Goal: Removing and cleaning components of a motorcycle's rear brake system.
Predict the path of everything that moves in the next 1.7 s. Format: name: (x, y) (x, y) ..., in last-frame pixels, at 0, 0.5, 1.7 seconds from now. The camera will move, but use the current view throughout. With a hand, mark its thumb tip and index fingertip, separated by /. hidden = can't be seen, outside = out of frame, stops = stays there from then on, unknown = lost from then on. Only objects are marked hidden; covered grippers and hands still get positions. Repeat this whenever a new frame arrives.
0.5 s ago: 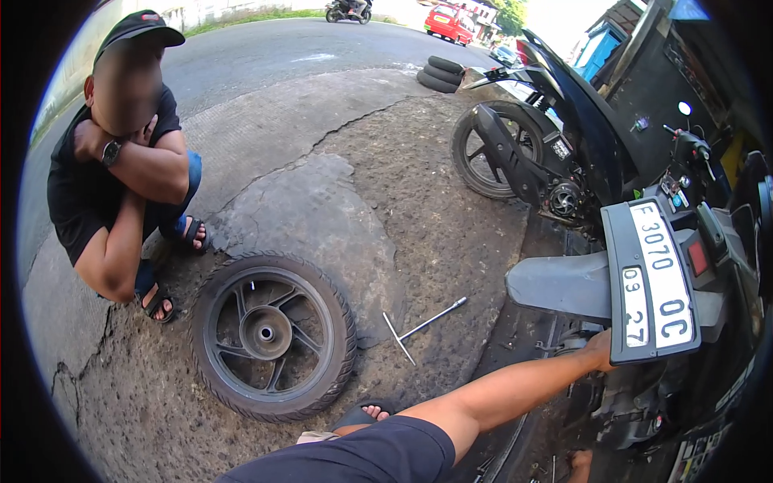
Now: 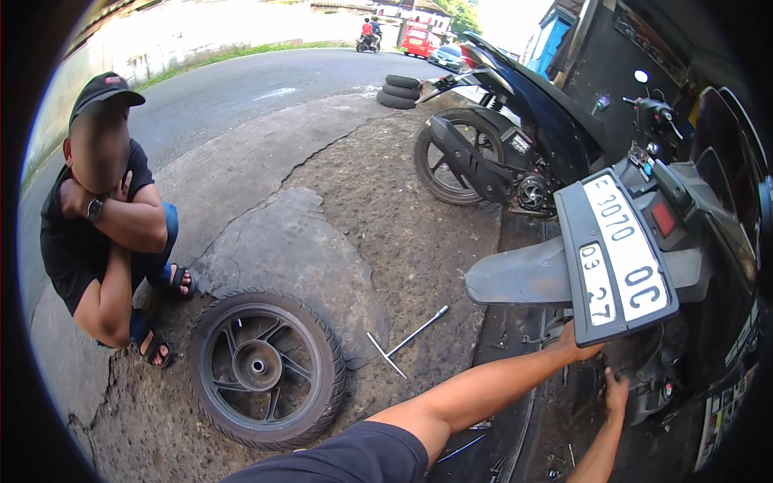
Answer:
left hand: (602, 336)/(607, 324) (576, 291)/(576, 284) (603, 329)/(606, 329)
right hand: (609, 368)/(604, 379) (613, 354)/(609, 361) (600, 330)/(620, 310)

